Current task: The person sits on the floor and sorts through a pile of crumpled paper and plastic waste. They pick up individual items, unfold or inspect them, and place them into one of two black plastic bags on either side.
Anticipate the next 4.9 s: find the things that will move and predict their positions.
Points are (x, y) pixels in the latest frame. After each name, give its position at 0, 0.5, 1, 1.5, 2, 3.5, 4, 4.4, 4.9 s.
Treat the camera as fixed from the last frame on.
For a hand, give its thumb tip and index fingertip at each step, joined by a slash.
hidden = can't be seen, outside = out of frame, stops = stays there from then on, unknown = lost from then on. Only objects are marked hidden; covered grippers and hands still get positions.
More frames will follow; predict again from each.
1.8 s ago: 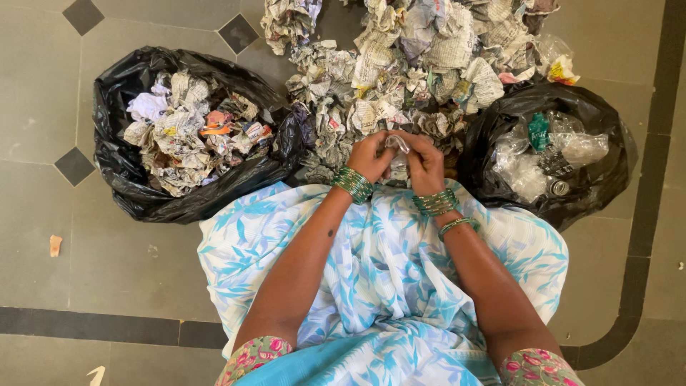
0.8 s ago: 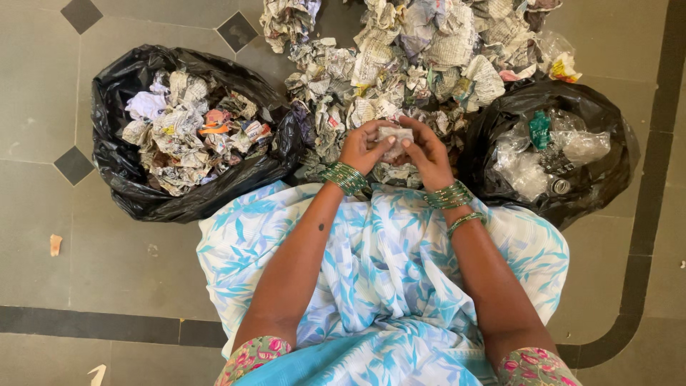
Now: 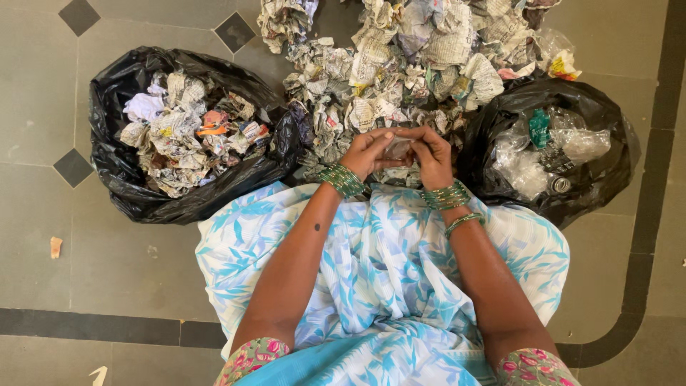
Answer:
left hand: (389, 136)/(402, 132) (395, 144)/(398, 131) (401, 142)/(403, 146) (402, 143)/(400, 142) (402, 141)/(400, 151) (397, 135)/(399, 114) (364, 126)/(343, 102) (366, 128)/(342, 103) (371, 127)/(351, 98)
right hand: (413, 140)/(402, 136) (409, 135)/(420, 133) (412, 134)/(408, 151) (411, 136)/(401, 148) (415, 134)/(408, 150) (520, 123)/(517, 115) (347, 94)/(336, 86) (347, 97)/(344, 83) (417, 98)/(423, 90)

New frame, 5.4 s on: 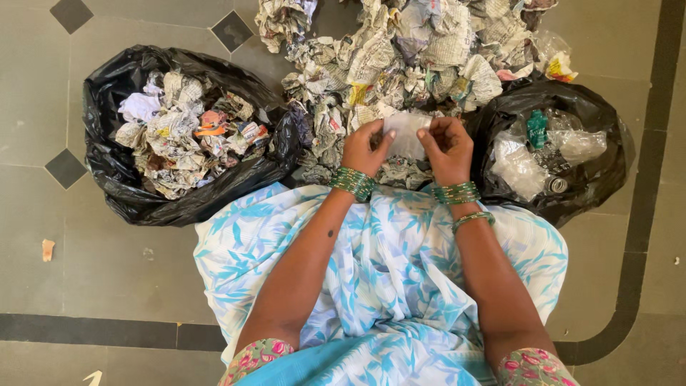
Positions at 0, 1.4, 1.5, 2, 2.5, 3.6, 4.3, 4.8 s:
translucent white plastic piece: (406, 134) (392, 140) (393, 142) (397, 137) (396, 136) (401, 131) (545, 118) (525, 131)
left hand: (394, 133)/(388, 127) (376, 124)/(393, 127) (389, 133)/(396, 127) (393, 132)/(392, 123) (394, 135)/(398, 131) (395, 131)/(396, 132) (436, 178)/(445, 151) (471, 214)/(491, 187)
right hand: (421, 131)/(430, 128) (407, 137)/(406, 133) (404, 138)/(403, 132) (404, 137)/(408, 132) (406, 144)/(405, 140) (406, 134)/(410, 126) (552, 118)/(555, 112) (538, 134)/(544, 125)

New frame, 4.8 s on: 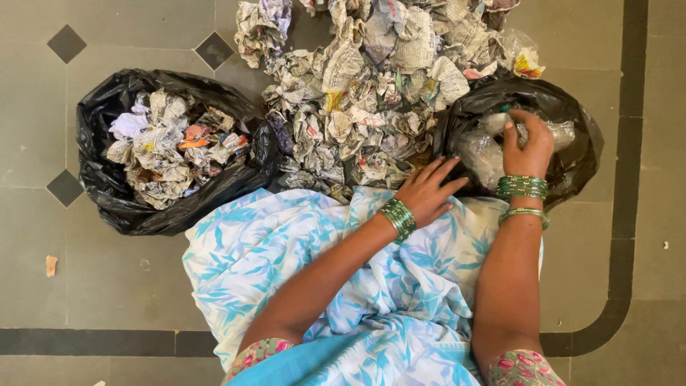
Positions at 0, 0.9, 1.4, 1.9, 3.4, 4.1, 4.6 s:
left hand: (451, 206)/(467, 178) (339, 143)/(338, 133) (330, 142)/(327, 137) (325, 119)/(319, 118) (358, 194)/(357, 177) (345, 147)/(342, 138) (355, 142)/(353, 146)
right hand: (509, 124)/(513, 115) (363, 123)/(355, 113) (318, 107)/(310, 95) (325, 109)/(329, 88) (407, 157)/(404, 148) (374, 151)/(374, 143) (371, 142)/(371, 127)

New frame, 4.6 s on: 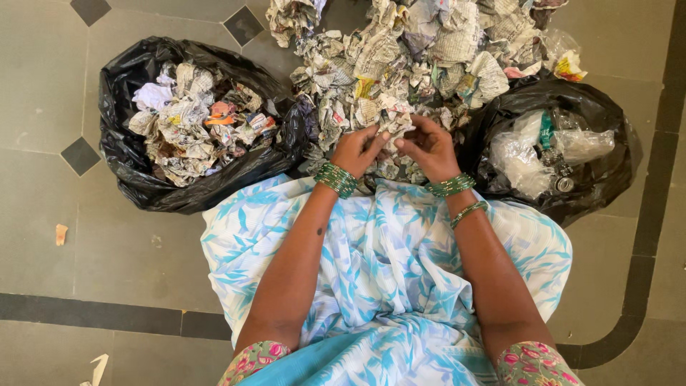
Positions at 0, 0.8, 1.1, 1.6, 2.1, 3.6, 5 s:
small crumpled newspaper scrap: (393, 122) (401, 120) (403, 129) (406, 144) (389, 123) (395, 137) (387, 131)
left hand: (387, 138)/(382, 141) (386, 133)/(389, 119) (388, 137)/(376, 137) (399, 142)/(397, 135) (365, 119)/(368, 115) (378, 137)/(393, 128) (379, 130)/(391, 120)
right hand: (403, 138)/(404, 123) (421, 123)/(422, 124) (425, 125)/(430, 127) (421, 124)/(422, 115) (402, 134)/(404, 128) (401, 144)/(413, 117) (399, 143)/(392, 129)

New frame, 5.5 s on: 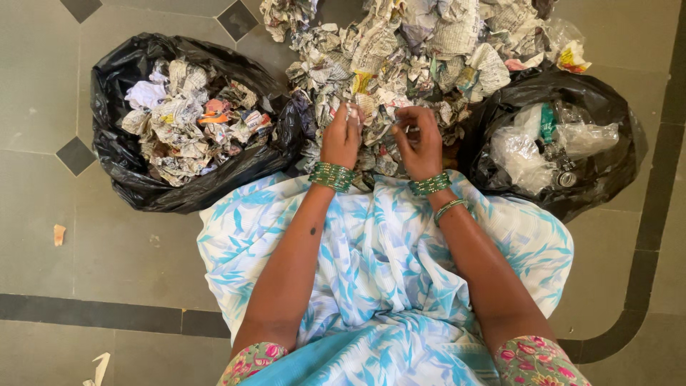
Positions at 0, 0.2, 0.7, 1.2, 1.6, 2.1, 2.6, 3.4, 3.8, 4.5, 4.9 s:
small crumpled newspaper scrap: (348, 112) (321, 108) (169, 114) stops
newspaper sheet with colorful pictures: (391, 99) (391, 99) (391, 99) (392, 114) (387, 116) (361, 115) (373, 130) (369, 115) (365, 107) (351, 106) (351, 108)
left hand: (354, 110)/(361, 117) (322, 108)/(332, 114) (218, 151)/(205, 126) (256, 122)/(232, 94) (385, 136)/(372, 113) (330, 103)/(324, 96) (347, 103)/(339, 99) (361, 110)/(356, 130) (288, 97)/(287, 101) (274, 100)/(271, 94) (309, 93)/(306, 79)
right hand: (393, 130)/(400, 114) (389, 134)/(395, 107) (380, 152)/(377, 121) (400, 129)/(406, 122) (392, 134)/(403, 104) (388, 139)/(390, 114) (397, 137)/(401, 122) (394, 141)/(385, 119) (443, 110)/(435, 116) (428, 123)/(444, 92) (421, 122)/(427, 103)

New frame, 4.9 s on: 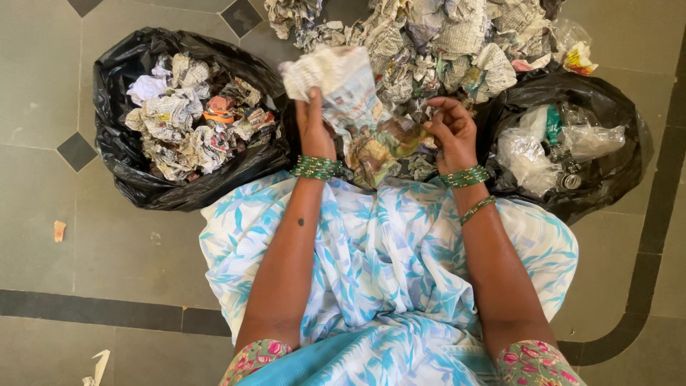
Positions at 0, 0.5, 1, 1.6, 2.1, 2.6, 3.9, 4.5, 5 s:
newspaper sheet with colorful pictures: (355, 108) (394, 132) (399, 141) (376, 128) (393, 133) (404, 137) (220, 148) hidden hidden
left hand: (313, 93)/(310, 78) (388, 143)/(389, 96) (387, 141)/(398, 129) (367, 124)/(371, 109) (389, 127)/(398, 106) (381, 122)/(396, 109) (355, 115)/(364, 146) (271, 133)/(245, 85) (248, 149)/(255, 109)
right hand: (426, 123)/(432, 104) (416, 127)/(428, 100) (404, 140)/(411, 108) (389, 147)/(378, 128) (393, 150)/(391, 126) (415, 139)/(407, 125) (376, 141)/(370, 115) (279, 98)/(286, 75) (281, 82)/(296, 59)

